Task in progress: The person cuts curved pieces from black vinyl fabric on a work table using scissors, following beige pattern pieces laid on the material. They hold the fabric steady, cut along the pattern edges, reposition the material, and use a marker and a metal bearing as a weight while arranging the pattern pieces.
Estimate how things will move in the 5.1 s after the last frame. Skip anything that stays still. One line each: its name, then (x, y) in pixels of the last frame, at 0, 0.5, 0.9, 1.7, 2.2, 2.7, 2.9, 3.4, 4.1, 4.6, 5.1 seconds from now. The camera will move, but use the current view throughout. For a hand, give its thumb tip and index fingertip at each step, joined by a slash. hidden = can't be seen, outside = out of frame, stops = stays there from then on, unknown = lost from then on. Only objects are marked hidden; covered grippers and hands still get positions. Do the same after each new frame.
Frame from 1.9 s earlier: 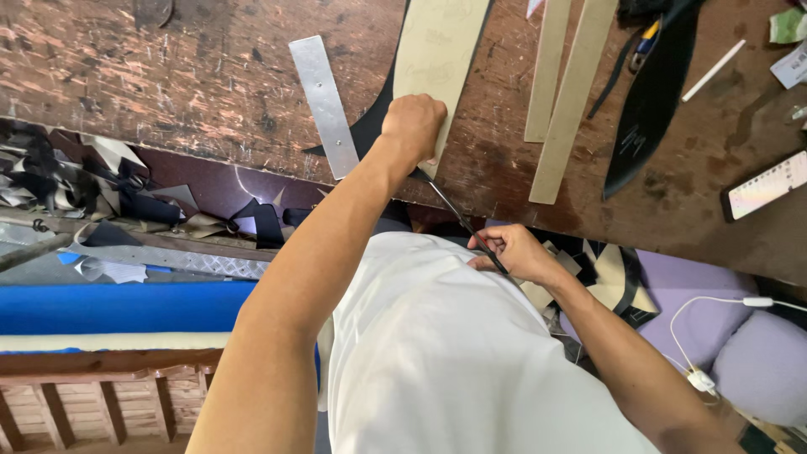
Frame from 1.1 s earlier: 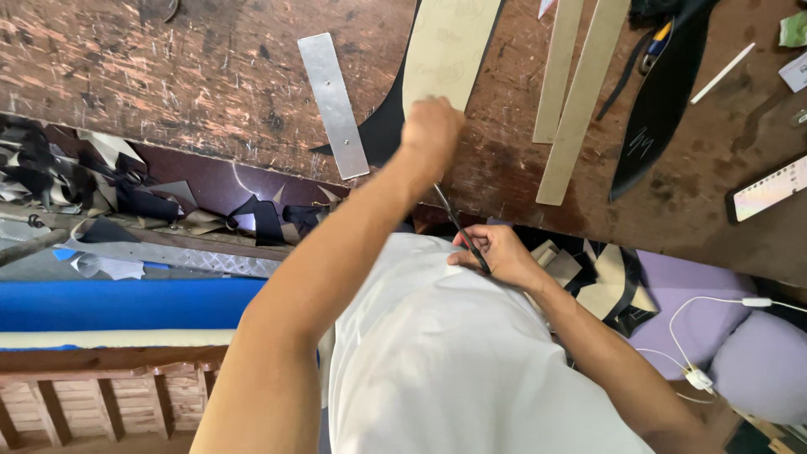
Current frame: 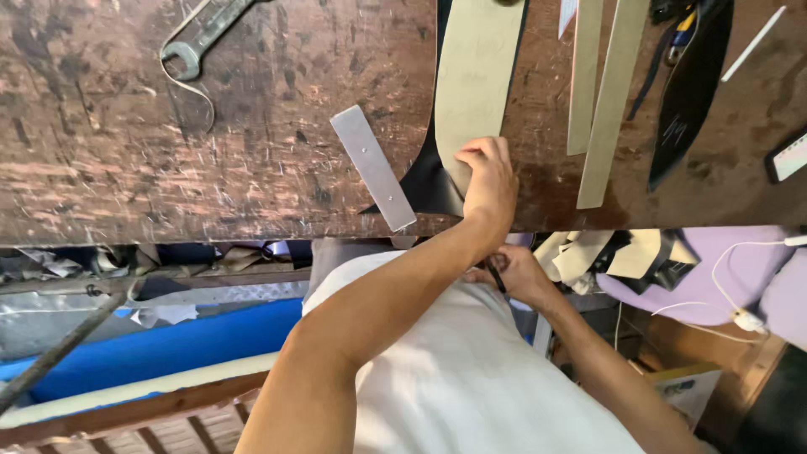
red and black handled scissors: (493, 270) (303, 277) (195, 277) (129, 224) (95, 234) outside outside outside outside outside outside
large black vinyl sheet: (426, 183) (426, 183) (426, 183) (426, 183) (426, 183) outside outside outside outside outside outside
left hand: (490, 182)/(476, 158) (302, 174)/(292, 147) (190, 164)/(184, 132) (114, 239)/(126, 194) (123, 275)/(123, 231) outside outside outside outside outside outside
right hand: (467, 278)/(472, 262) (271, 282)/(286, 269) (157, 274)/(185, 267) (102, 301)/(124, 307) (71, 320)/(105, 287) outside outside outside outside outside outside

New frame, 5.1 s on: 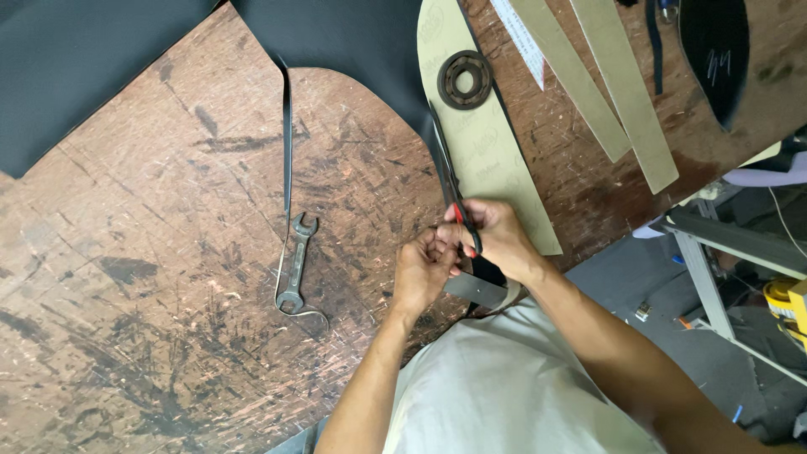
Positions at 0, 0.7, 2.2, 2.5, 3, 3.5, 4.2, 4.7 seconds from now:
red and black handled scissors: (453, 180) (466, 192) (505, 152) (495, 146) (478, 135) (489, 174) (442, 188) (372, 165)
large black vinyl sheet: (315, 28) (319, 55) (225, 60) stops
left hand: (455, 248)/(457, 246) (474, 268)/(475, 267) (557, 105)/(562, 59) (543, 89)/(529, 59) (537, 104)/(524, 73) (553, 143)/(536, 121) (511, 180)/(495, 161) (442, 166)/(426, 143)
right hand: (445, 232)/(446, 222) (454, 241)/(462, 234) (500, 200)/(500, 188) (480, 198)/(490, 185) (452, 182)/(466, 184) (461, 205)/(469, 211) (408, 212)/(413, 219) (336, 185)/(340, 193)

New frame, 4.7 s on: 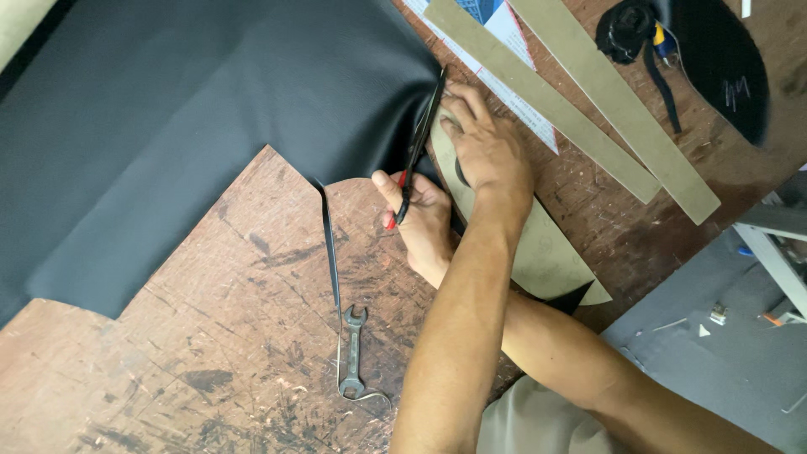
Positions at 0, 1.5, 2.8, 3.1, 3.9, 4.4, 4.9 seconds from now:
red and black handled scissors: (417, 149) (661, 341) (666, 290) (655, 259) (657, 215) (656, 196) (662, 183)
left hand: (498, 141)/(473, 120) (643, 345)/(626, 337) (642, 296)/(632, 262) (651, 281)/(640, 249) (658, 256)/(648, 225) (643, 204)/(639, 176) (579, 139)/(548, 34)
right hand: (379, 179)/(384, 189) (689, 401)/(670, 379) (662, 328)/(654, 306) (655, 304)/(659, 287) (661, 262)/(659, 248) (661, 242)/(658, 229) (661, 227)/(661, 213)

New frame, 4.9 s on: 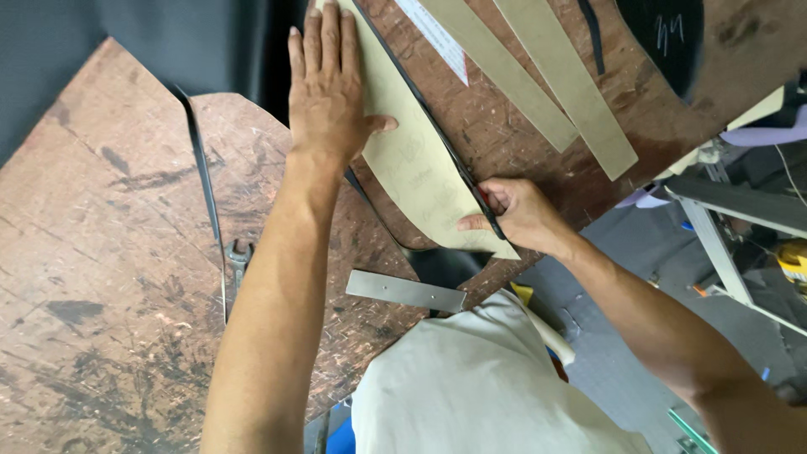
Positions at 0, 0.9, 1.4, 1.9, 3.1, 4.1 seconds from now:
red and black handled scissors: (470, 183) (479, 174) (470, 166) (483, 176) (444, 172) (426, 177)
left hand: (394, 130)/(341, 13) (416, 145)/(374, 31) (419, 152)/(374, 38) (433, 165)/(392, 56) (416, 189)/(373, 82) (413, 208)/(366, 109)
right hand: (460, 226)/(470, 212) (467, 215)/(474, 199) (462, 214)/(470, 199) (474, 224)/(482, 207) (437, 219)/(445, 202) (419, 223)/(429, 206)

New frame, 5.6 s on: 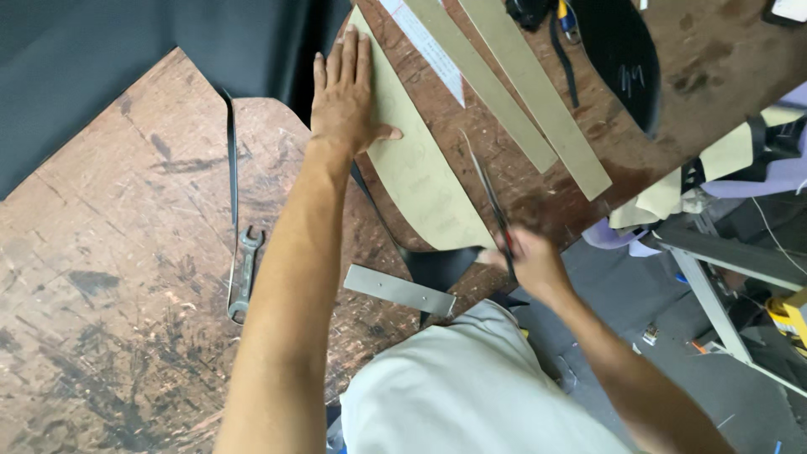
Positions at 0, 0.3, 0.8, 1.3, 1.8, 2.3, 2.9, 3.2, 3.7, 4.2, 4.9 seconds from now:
red and black handled scissors: (497, 211) (572, 341) (692, 265) outside outside outside stops
round metal bearing: hidden (331, 103) (530, 180) (718, 76) (718, 76) (718, 76) (718, 76) (686, 39) outside outside outside
curved beige-backed vinyl pattern piece: (403, 154) (403, 154) (403, 154) (403, 154) (403, 154) (403, 154) (425, 52) (416, 61) (399, 38) (351, 64) (426, 39)
curved black vinyl piece: hidden hidden hidden hidden hidden hidden hidden hidden (497, 64) (497, 64) outside
white marker pencil: (644, 4) (644, 4) (644, 4) (644, 4) (644, 4) (644, 4) outside (528, 100) (566, 26) (568, 72) (640, 3)
shorter tan cardboard strip: (479, 78) (479, 78) (479, 78) outside outside outside stops
longer tan cardboard strip: (532, 88) (532, 88) (532, 88) outside outside outside stops
left hand: (399, 144)/(360, 33) (358, 121)/(333, 63) (519, 205)/(529, 155) (646, 71)/outside (650, 37)/outside (582, 166)/(545, 150) (579, 114)/(555, 109) (547, 127)/(543, 126) (484, 149)/(483, 144) (441, 154)/(429, 156) (553, 67)/(527, 46)
right hand: (486, 258)/(502, 250) (549, 360)/(563, 355) (619, 286)/(638, 266) (734, 178)/(758, 124) (780, 61)/(786, 10) outside outside (609, 106)/(587, 48) (649, 11)/outside (639, 26)/(602, 39) outside

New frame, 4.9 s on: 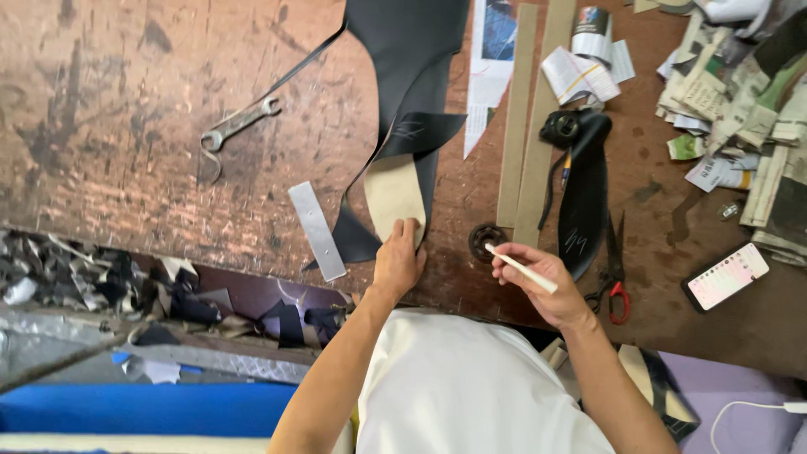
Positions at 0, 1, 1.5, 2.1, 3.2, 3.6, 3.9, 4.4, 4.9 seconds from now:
curved beige-backed vinyl pattern piece: (396, 177) (423, 139) (403, 134) (369, 110) stops
curved black vinyl piece: (430, 158) (452, 151) (427, 123) stops
white marker pencil: (521, 267) (531, 241) (503, 233) (428, 201) (446, 219) (576, 195) (627, 208) (651, 174) (649, 178)
pointed printed paper pattern: (490, 66) (490, 66) (490, 66) (490, 66) (490, 66) (490, 66) (490, 66) (490, 66) outside
left hand: (424, 246)/(416, 223) (442, 225)/(426, 207) (387, 218)/(385, 216) (413, 239)/(407, 188) (412, 252)/(406, 200) (402, 235)/(398, 182) (422, 194)/(413, 153) (494, 82)/(486, 40) (491, 64)/(492, 52)
right hand: (507, 271)/(496, 252) (522, 227)/(499, 240) (484, 226)/(470, 227) (417, 205)/(412, 199) (434, 224)/(429, 217) (554, 198)/(555, 187) (599, 213)/(616, 192) (624, 190)/(637, 166) (622, 193)/(634, 172)

